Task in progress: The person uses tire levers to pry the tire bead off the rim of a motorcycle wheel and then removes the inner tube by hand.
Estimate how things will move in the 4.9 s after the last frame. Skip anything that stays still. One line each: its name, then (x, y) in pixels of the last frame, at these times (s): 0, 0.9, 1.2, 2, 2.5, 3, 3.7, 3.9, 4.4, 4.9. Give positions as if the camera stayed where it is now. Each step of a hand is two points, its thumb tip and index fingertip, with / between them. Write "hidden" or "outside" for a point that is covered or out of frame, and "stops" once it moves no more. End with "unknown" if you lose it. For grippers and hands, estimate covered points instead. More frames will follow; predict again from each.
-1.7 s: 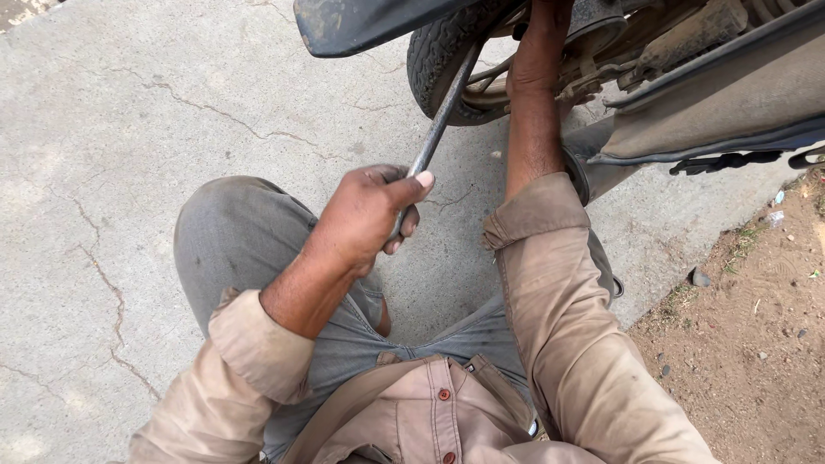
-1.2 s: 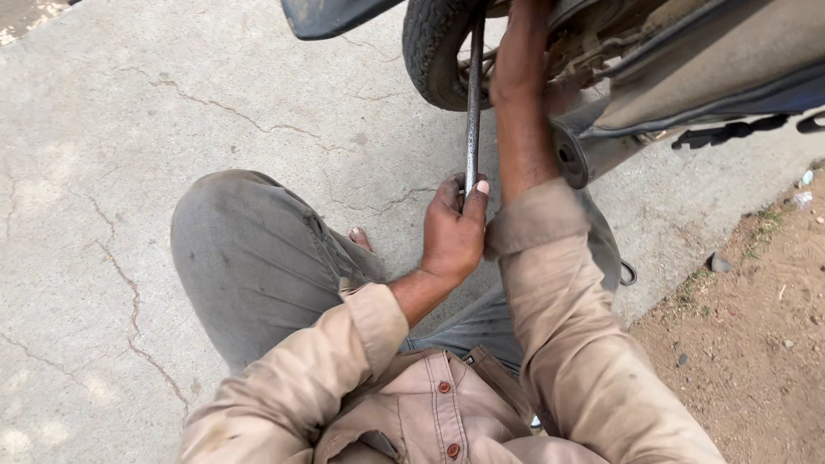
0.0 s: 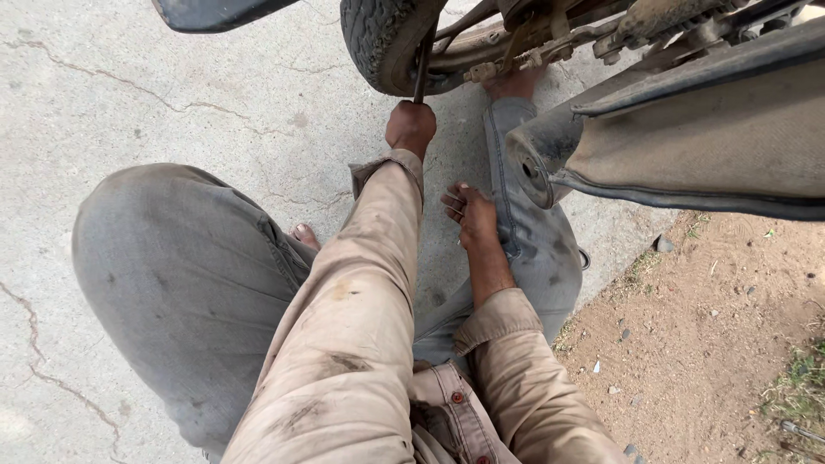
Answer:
steel tire lever: (420, 80) (433, 150) (455, 164) (372, 201) (369, 181) (387, 194) (444, 114) (452, 89) (408, 122) (409, 198)
motorcycle wheel with black tire: (419, 41) (419, 41) (453, 37) (442, 51) (435, 57) (436, 67) (431, 57) (452, 51) (463, 52) (450, 52)
left hand: (421, 104)/(419, 111) (389, 202)/(368, 190) (399, 95)/(345, 12) (404, 76)/(359, 11) (395, 80)/(369, 26) (386, 87)/(366, 23) (396, 60)/(365, 11) (426, 56)/(394, 36) (425, 74)/(386, 62) (390, 104)/(346, 1)
right hand: (464, 185)/(457, 184) (408, 187)/(407, 189) (453, 184)/(427, 199) (378, 212)/(348, 238) (365, 171)/(349, 201) (370, 190)/(362, 214) (464, 136)/(469, 130) (466, 112)/(472, 107) (365, 185)/(366, 179) (401, 255)/(384, 267)

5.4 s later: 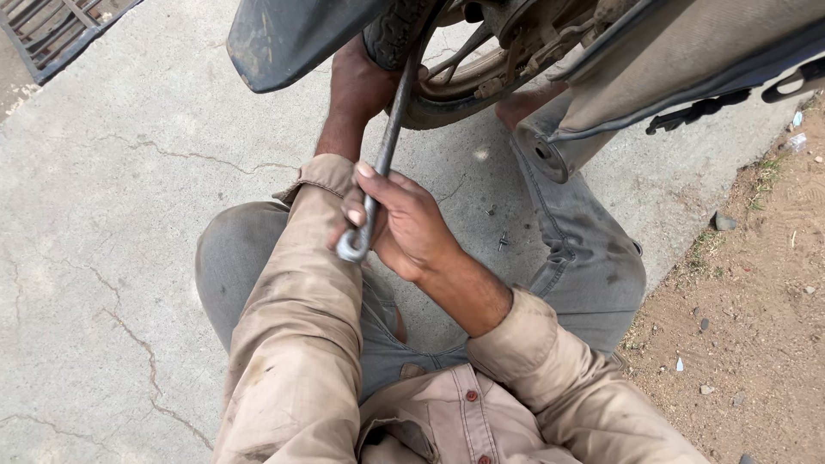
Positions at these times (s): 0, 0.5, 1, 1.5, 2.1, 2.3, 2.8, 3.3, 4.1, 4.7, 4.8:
steel tire lever: (388, 144) (446, 150) (485, 101) (448, 161) (421, 150) (393, 133) (438, 144) (459, 138) (490, 96) (442, 157) (457, 155)
motorcycle wheel with black tire: (451, 58) (455, 57) (469, 49) (477, 40) (472, 44) (469, 44) (470, 49) (464, 59) (472, 57) (474, 55) (479, 58)
left hand: (428, 71)/(390, 30) (424, 84)/(393, 35) (439, 105)/(406, 48) (426, 121)/(374, 61) (436, 71)/(394, 35) (436, 66)/(399, 29) (427, 77)/(393, 28) (426, 87)/(392, 40) (440, 77)/(409, 98) (422, 130)/(383, 75) (426, 130)/(379, 71)
right hand: (370, 167)/(361, 195) (439, 199)/(438, 204) (495, 118)/(491, 116) (444, 190)/(429, 201) (406, 179)/(402, 194) (376, 142)/(376, 161) (423, 170)/(419, 182) (467, 216)/(468, 202) (501, 127)/(511, 122) (426, 195)/(430, 192) (438, 189)/(443, 190)

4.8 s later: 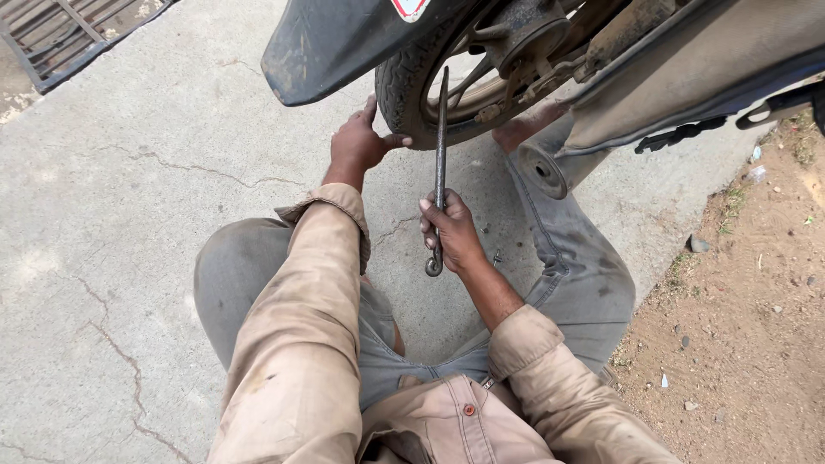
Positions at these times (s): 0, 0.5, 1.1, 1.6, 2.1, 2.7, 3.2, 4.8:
steel tire lever: (441, 168) (407, 141) (453, 154) (486, 95) (420, 168) (442, 171) (368, 153) (461, 133)
motorcycle wheel with black tire: (462, 80) (469, 66) (464, 78) (462, 63) (440, 79) (446, 86) (437, 74) (438, 96)
left hand: (412, 145)/(368, 90) (435, 78)/(387, 42) (427, 99)/(398, 49) (440, 66)/(420, 44) (416, 88)/(380, 75) (419, 140)/(367, 96) (417, 81)/(388, 47) (427, 115)/(377, 56)
right hand: (423, 198)/(428, 200) (409, 136)/(394, 156) (452, 228)/(454, 221) (507, 138)/(507, 135) (402, 218)/(399, 214) (423, 240)/(424, 238) (372, 183)/(347, 199) (475, 158)/(481, 172)

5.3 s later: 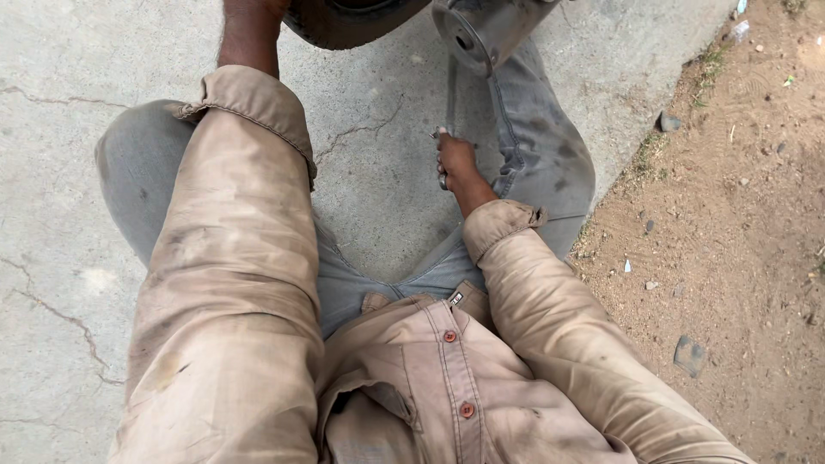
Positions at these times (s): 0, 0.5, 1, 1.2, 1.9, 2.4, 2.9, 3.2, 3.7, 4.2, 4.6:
steel tire lever: (450, 110) (494, 148) hidden hidden hidden hidden hidden hidden hidden hidden hidden
right hand: (440, 130)/(439, 148) (455, 115)/(459, 99) (391, 36)/(370, 11) (387, 31)/(369, 7) outside (370, 3)/outside (367, 1)/outside (361, 6)/(354, 2) (359, 2)/outside (361, 3)/(359, 6) (364, 6)/(370, 11)

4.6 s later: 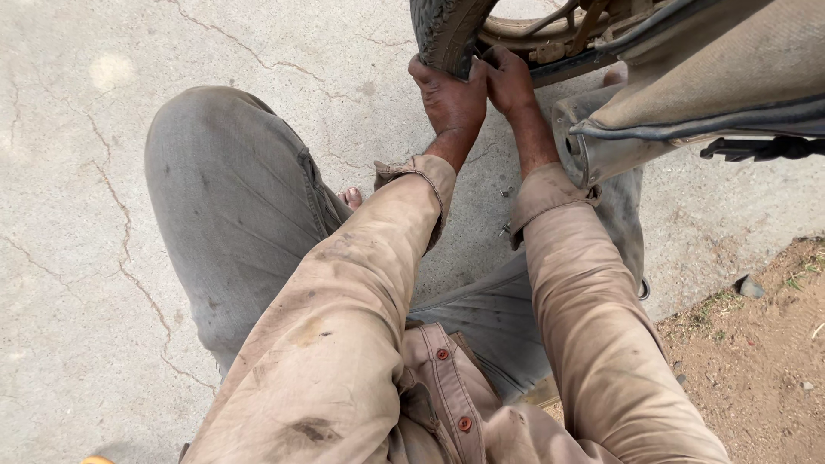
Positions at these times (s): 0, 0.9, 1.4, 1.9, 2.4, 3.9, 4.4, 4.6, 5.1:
motorcycle wheel with black tire: (496, 28) (498, 32) (488, 26) (484, 12) outside (500, 12) outside outside (461, 17)
black rubber inner tube: hidden (494, 54) (486, 36) (485, 42) (485, 31) (506, 43) (556, 34) (551, 29) (498, 61)
left hand: (479, 62)/(417, 55) (471, 76)/(409, 38) (466, 51)/outside (450, 62)/outside (439, 63)/outside outside (464, 44)/outside (454, 46)/outside (449, 35)/outside
right hand: (478, 62)/(482, 68) (507, 73)/(507, 82) (480, 50)/(480, 40) (500, 29)/(491, 40) (494, 30)/(489, 40) (474, 106)/(507, 61) (474, 47)/(491, 33) (492, 38)/(503, 29) (452, 128)/(483, 120)

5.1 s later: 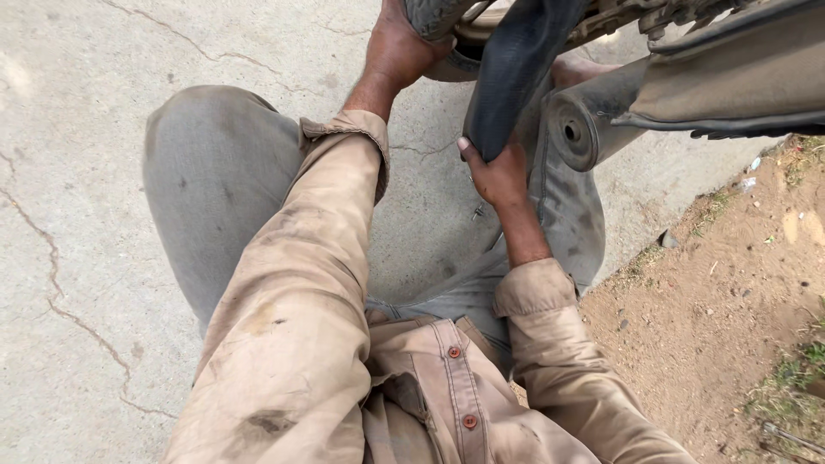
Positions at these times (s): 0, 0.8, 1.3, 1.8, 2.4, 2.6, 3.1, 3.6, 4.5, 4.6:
motorcycle wheel with black tire: (464, 28) (488, 35) (479, 13) (467, 20) (487, 37) (502, 30) (477, 15) (476, 36) (540, 25) (533, 21)
black rubber inner tube: (509, 75) (517, 99) (542, 67) (537, 83) (537, 112) (538, 107) (542, 93) (536, 111) (560, 110) (562, 106)
left hand: (452, 45)/outside (480, 35)/(450, 3) (474, 42)/outside (434, 54)/outside (449, 43)/outside (472, 31)/(454, 7) (468, 48)/outside (446, 42)/outside outside outside
right hand: (464, 140)/(488, 129) (414, 173)/(427, 164) (448, 93)/(478, 54) (475, 118)/(483, 107) (480, 168)/(485, 151) (450, 136)/(501, 108) (465, 95)/(482, 77) (475, 153)/(484, 145) (461, 111)/(526, 90) (463, 94)/(518, 67)

